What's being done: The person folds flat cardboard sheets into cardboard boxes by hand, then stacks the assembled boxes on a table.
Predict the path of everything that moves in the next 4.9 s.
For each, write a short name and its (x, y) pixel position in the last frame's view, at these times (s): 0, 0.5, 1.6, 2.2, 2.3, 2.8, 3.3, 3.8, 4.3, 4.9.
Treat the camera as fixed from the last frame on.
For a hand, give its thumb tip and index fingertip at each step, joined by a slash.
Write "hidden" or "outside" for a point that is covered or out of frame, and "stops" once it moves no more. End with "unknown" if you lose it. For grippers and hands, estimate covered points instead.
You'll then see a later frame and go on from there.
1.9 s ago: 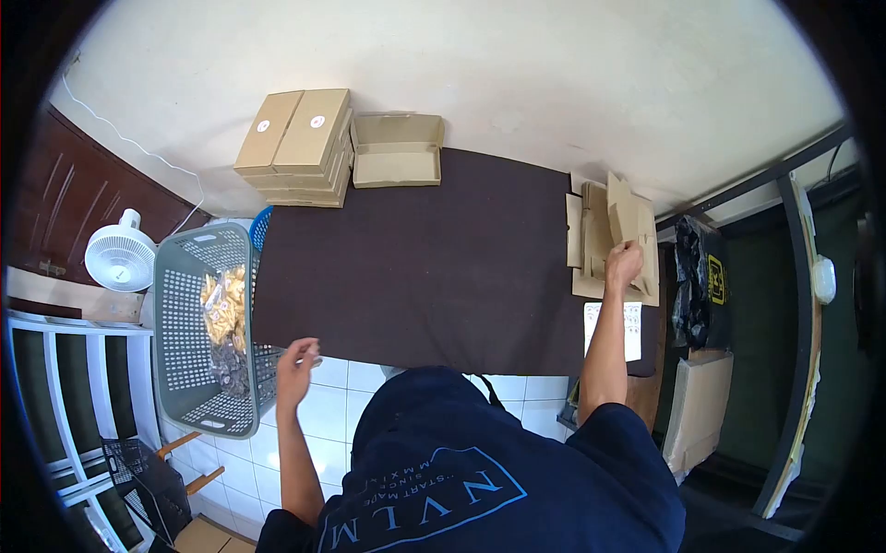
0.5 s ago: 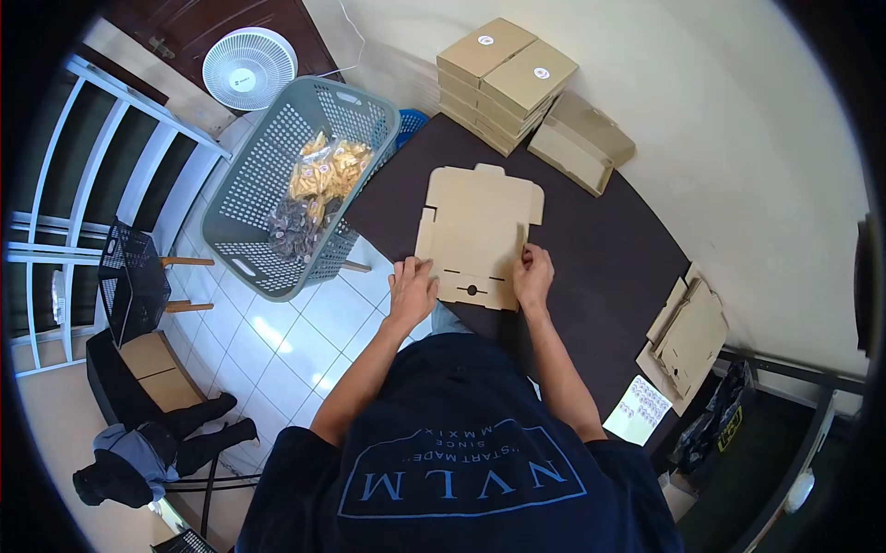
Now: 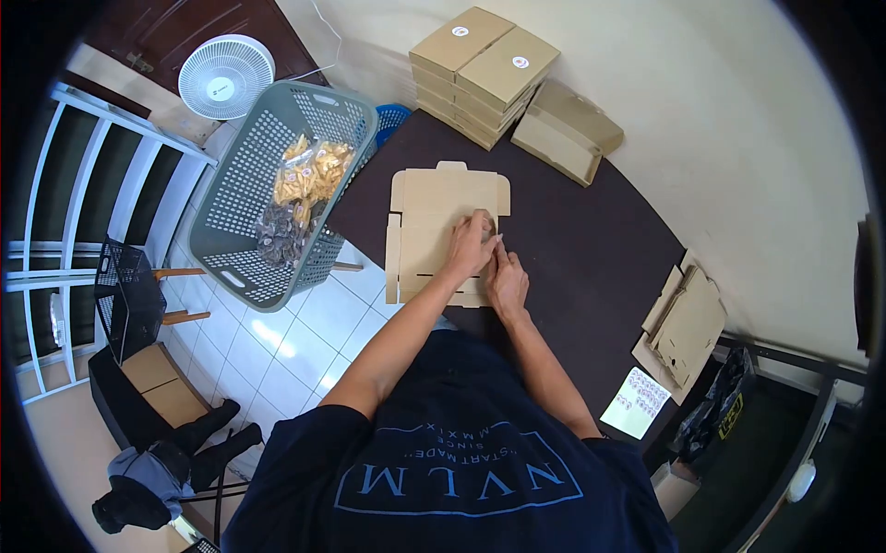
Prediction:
left hand: (495, 235)/(488, 217) (485, 235)/(483, 207) (385, 240)/(366, 227) (406, 248)/(400, 227) (407, 249)/(402, 226) (397, 288)/(393, 270) (430, 311)/(431, 288) (431, 290)/(412, 281) (430, 291)/(411, 269) (408, 295)/(406, 272)
right hand: (494, 256)/(498, 243) (493, 251)/(497, 227) (473, 260)/(475, 258) (431, 248)/(407, 224) (430, 247)/(407, 225) (429, 245)/(406, 222) (476, 311)/(470, 287) (476, 281)/(481, 269) (470, 288)/(489, 262) (494, 292)/(499, 268)

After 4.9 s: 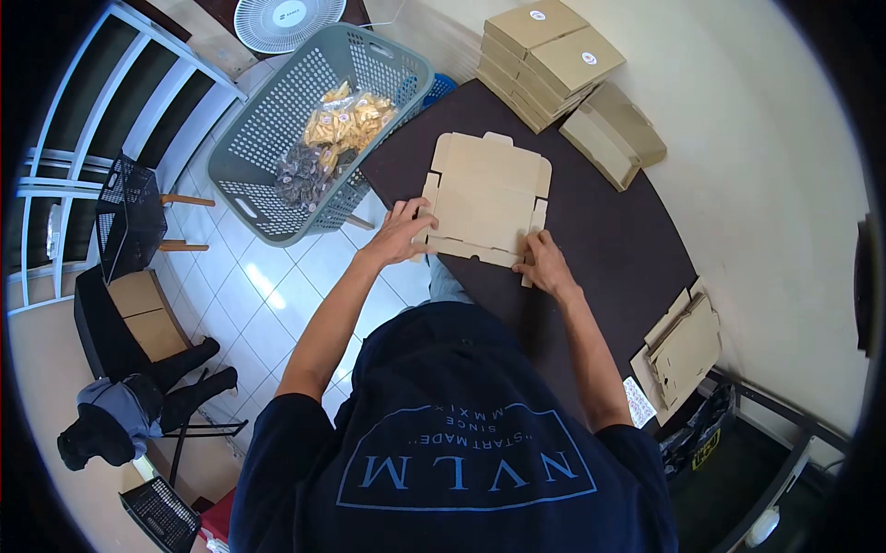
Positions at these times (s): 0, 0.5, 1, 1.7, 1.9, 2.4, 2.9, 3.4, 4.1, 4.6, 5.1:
brown cardboard box blank: (486, 200) (487, 192) (487, 189) (486, 194) (487, 194) (486, 194) (488, 195) (480, 232) stops
left hand: (430, 255)/(433, 231) (450, 234)/(445, 212) (467, 242)/(453, 203) (441, 239)/(437, 193) (433, 227)/(430, 181) (438, 175)/(428, 171) (449, 178)/(441, 171) (407, 224)/(442, 209) (445, 235)/(445, 208) (447, 233)/(445, 205) (453, 208)/(449, 186)
right hand: (516, 271)/(526, 248) (518, 248)/(525, 226) (484, 244)/(513, 209) (525, 255)/(545, 224) (541, 244)/(555, 223) (528, 191)/(546, 186) (544, 192)/(543, 188) (546, 240)/(530, 228) (458, 232)/(470, 197) (517, 241)/(533, 214) (524, 226)/(537, 205)

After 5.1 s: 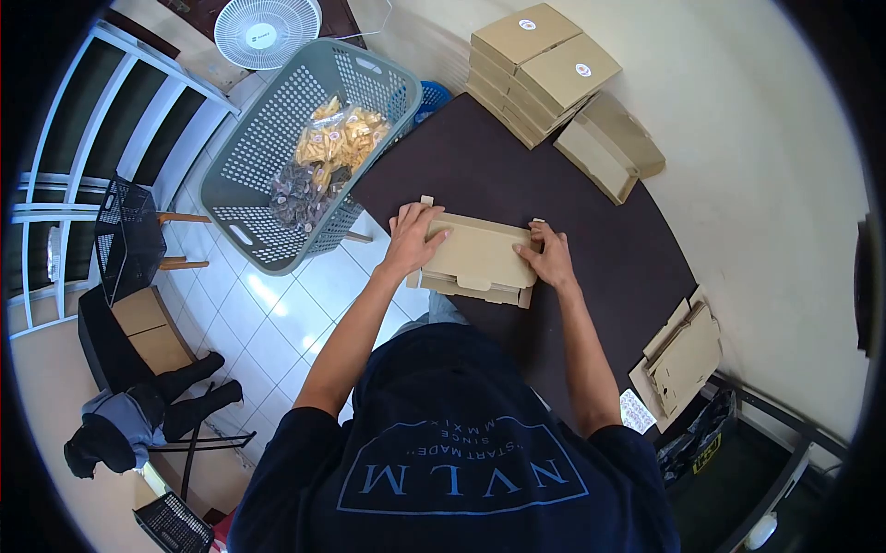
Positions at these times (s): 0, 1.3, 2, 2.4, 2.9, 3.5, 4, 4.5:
left hand: (446, 234)/(441, 211) (497, 215)/(495, 212) (501, 224)/(507, 206) (474, 228)/(473, 209) (438, 220)/(426, 200) (421, 208)/(414, 206) (414, 226)/(421, 231) (448, 207)/(437, 213)
right hand: (519, 249)/(532, 226) (519, 214)/(518, 210) (517, 225)/(517, 210) (516, 226)/(518, 212) (528, 222)/(542, 209) (528, 225)/(529, 227) (529, 236)/(522, 243) (534, 215)/(537, 224)

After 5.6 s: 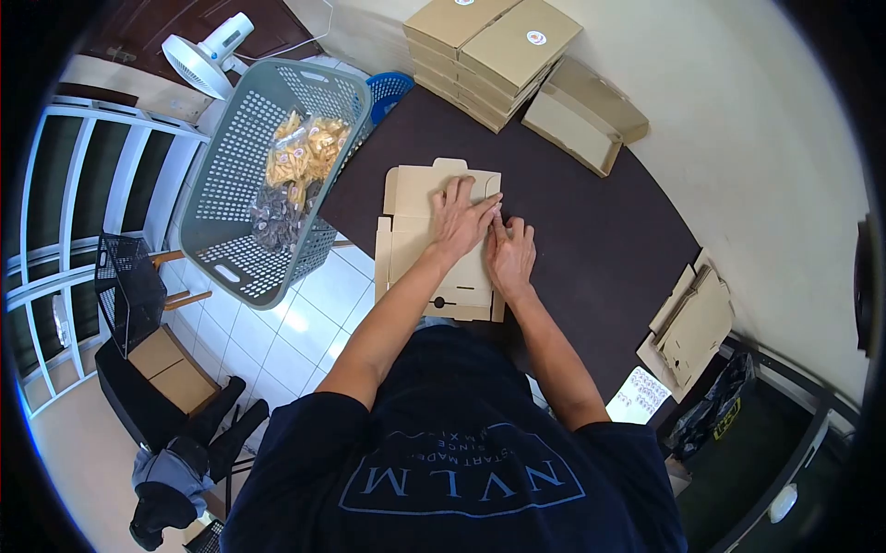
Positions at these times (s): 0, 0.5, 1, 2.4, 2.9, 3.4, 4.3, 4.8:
left hand: (494, 211)/(499, 195) (491, 193)/(493, 173) (407, 209)/(397, 193) (430, 225)/(422, 206) (436, 197)/(435, 170) (379, 234)/(380, 209) (398, 280)/(406, 269) (414, 295)/(413, 291)
right hand: (495, 232)/(497, 215) (493, 231)/(496, 215) (492, 220)/(500, 190) (454, 174)/(450, 139) (454, 186)/(441, 169) (499, 231)/(496, 223) (505, 286)/(496, 282) (489, 296)/(494, 293)

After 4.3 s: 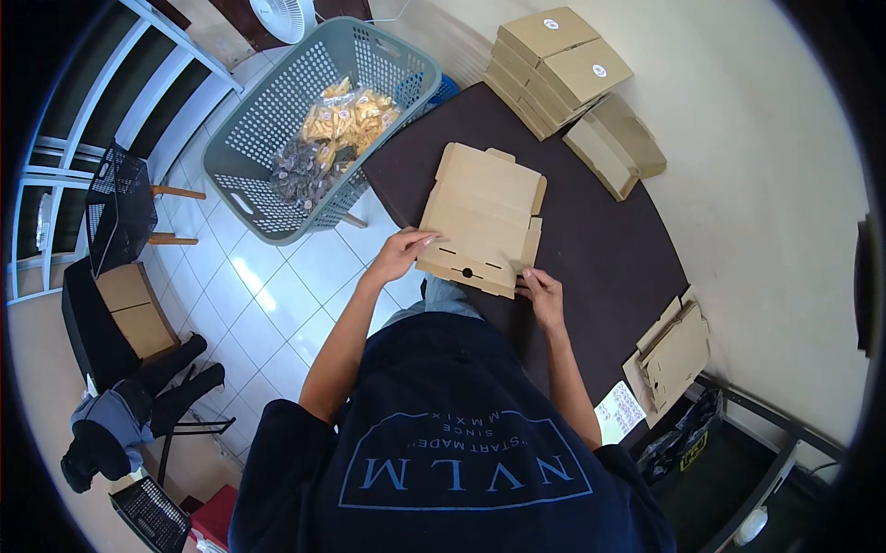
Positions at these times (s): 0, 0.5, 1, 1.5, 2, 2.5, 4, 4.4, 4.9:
brown cardboard box blank: (482, 218) (483, 221) (480, 219) (483, 217) (483, 215) (483, 215) (486, 223) (485, 246) (499, 243)
left hand: (430, 242)/(438, 235) (440, 261)/(438, 258) (438, 260)/(433, 258) (446, 256)/(435, 254) (448, 272)/(442, 257) (445, 268)/(438, 260) (439, 205)/(433, 200) (438, 225)/(436, 208) (455, 217)/(455, 198)
right hand: (526, 271)/(517, 267) (508, 279)/(512, 277) (497, 284)/(503, 278) (495, 274)/(507, 263) (497, 279)/(489, 272) (497, 274)/(491, 268) (531, 222)/(538, 218) (530, 242)/(540, 236) (542, 242)/(550, 230)

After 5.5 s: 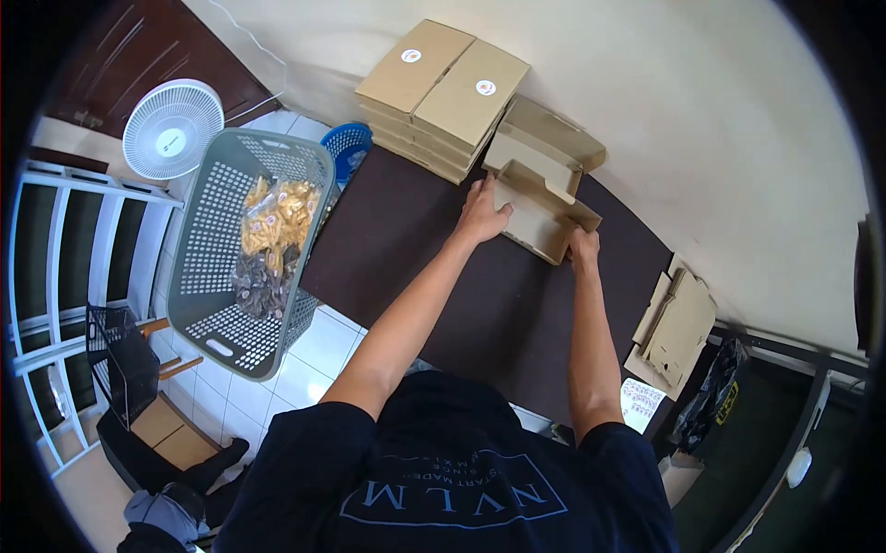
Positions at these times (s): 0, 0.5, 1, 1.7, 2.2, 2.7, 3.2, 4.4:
brown cardboard box blank: (539, 213) (523, 184) stops
brown cardboard box blank: (680, 328) (680, 328) (680, 328) (680, 328) (683, 331) (684, 347) (424, 320) (397, 279)
left hand: (511, 205)/(486, 173) (505, 232)/(500, 203) (417, 271)/(412, 252) (324, 294)/(326, 282) (355, 325)/(358, 313) (438, 340)/(446, 335) (388, 328)/(383, 313) (422, 340)/(399, 326)
right hand: (574, 223)/(573, 224) (560, 194)/(571, 200) (643, 296)/(652, 302) (665, 333)/(664, 335) (667, 334)/(668, 336) (662, 345)/(662, 346) (442, 346)/(444, 343) (441, 326)/(447, 307)

